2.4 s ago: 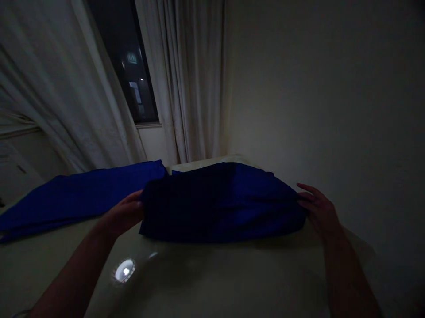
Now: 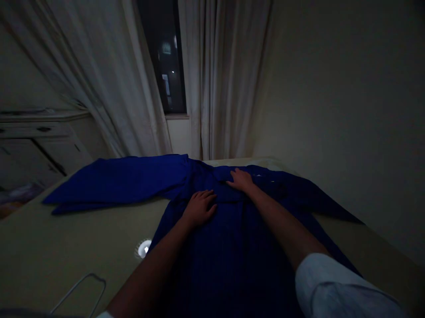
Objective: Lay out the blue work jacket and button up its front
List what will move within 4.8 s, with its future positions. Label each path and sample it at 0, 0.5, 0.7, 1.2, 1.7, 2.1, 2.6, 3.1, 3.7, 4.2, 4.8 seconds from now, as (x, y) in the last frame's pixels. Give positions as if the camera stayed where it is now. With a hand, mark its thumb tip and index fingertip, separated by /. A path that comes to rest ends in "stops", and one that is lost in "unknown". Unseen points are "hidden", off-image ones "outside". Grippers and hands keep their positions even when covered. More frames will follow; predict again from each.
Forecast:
blue work jacket with reflective stripes: (232, 243) (239, 238) (240, 240) (237, 260) (238, 257) (238, 255) (238, 239) (240, 241) (237, 241) (241, 246) (239, 244)
left hand: (216, 206)/(217, 196) (216, 206)/(218, 195) (216, 204)/(217, 194) (216, 168)/(206, 157) unknown
right hand: (225, 182)/(229, 173) (247, 161)/(249, 156) (265, 186)/(272, 185) (210, 149)/(207, 132) (251, 253)/(249, 230) (240, 219)/(244, 213) (231, 177)/(231, 171) (235, 177)/(231, 176) (235, 175)/(231, 174) (238, 179)/(236, 176) (236, 178)/(233, 175)

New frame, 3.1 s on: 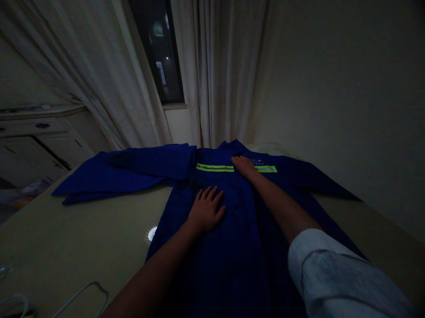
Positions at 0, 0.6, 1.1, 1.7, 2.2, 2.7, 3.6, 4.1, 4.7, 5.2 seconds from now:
blue work jacket with reflective stripes: (242, 221) (240, 221) (243, 225) (241, 223) (240, 221) (241, 223) (238, 219) (236, 216) (242, 216) (249, 236)
left hand: (225, 206)/(224, 191) (226, 206)/(224, 191) (226, 207)/(223, 191) (225, 207)/(224, 192) (225, 207)/(223, 192) (224, 207)/(223, 192) (225, 195)/(223, 191) (231, 172)/(235, 165) (240, 173)/(237, 165) (247, 184)/(253, 175)
right hand: (236, 163)/(232, 162) (236, 161)/(232, 160) (239, 164)/(237, 162) (237, 164)/(234, 161) (238, 165)/(234, 162) (235, 166)/(234, 166) (235, 166)/(234, 166) (236, 167)/(234, 167) (256, 242)/(256, 242) outside

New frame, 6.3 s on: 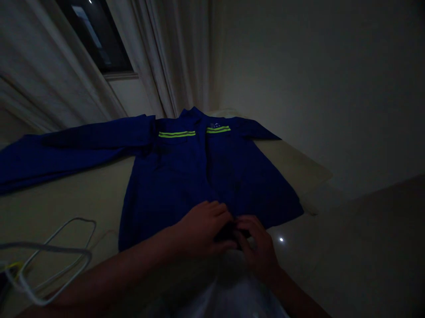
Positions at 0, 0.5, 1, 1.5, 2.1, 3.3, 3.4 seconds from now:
left hand: (231, 233)/(229, 220) (223, 228)/(225, 222) (219, 231)/(222, 226) (222, 234)/(225, 231) (224, 231)/(224, 231) (226, 246)/(230, 245) (227, 250)/(229, 249)
right hand: (237, 231)/(234, 231) (231, 232)/(229, 229) (233, 233)/(231, 234) (233, 234)/(231, 234) (233, 234)/(232, 234) (231, 236)/(231, 240) (232, 235)/(232, 239)

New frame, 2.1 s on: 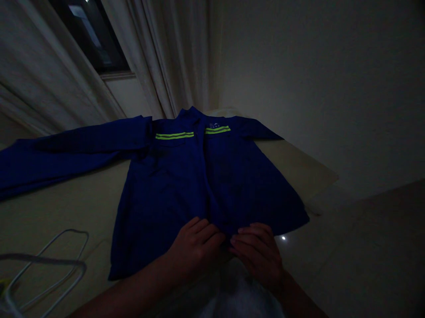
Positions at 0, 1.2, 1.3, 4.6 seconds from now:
left hand: (223, 241)/(223, 240) (225, 259)/(229, 257) (226, 263)/(228, 261) (186, 119)/(187, 120)
right hand: (233, 245)/(231, 245) (231, 246)/(231, 251) (232, 244)/(232, 249) (190, 139)/(194, 129)

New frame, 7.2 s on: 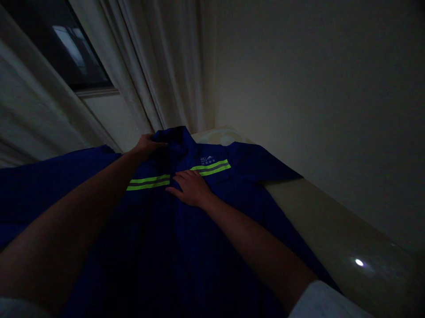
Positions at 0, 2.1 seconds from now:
blue work jacket with reflective stripes: (183, 234) (184, 252)
right hand: (164, 190)/(172, 182) (237, 163)/(227, 149)

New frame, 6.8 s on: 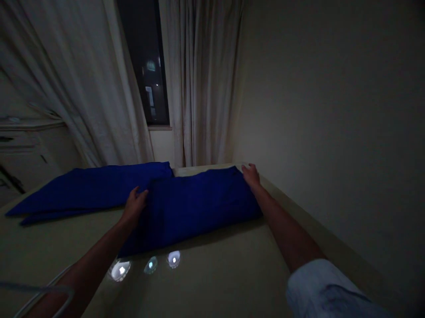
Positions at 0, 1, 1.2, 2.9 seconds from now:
blue work jacket with reflective stripes: (196, 208) (197, 206) (209, 210) (270, 192)
folded plain blue work garment: (93, 187) (93, 187) (98, 188) (178, 236)
left hand: (148, 188)/(142, 182) (154, 189)/(146, 191) (151, 189)/(147, 194) (140, 196)/(131, 194)
right hand: (237, 160)/(239, 160) (210, 226)/(205, 208) (246, 208)/(234, 207) (225, 194)/(225, 181)

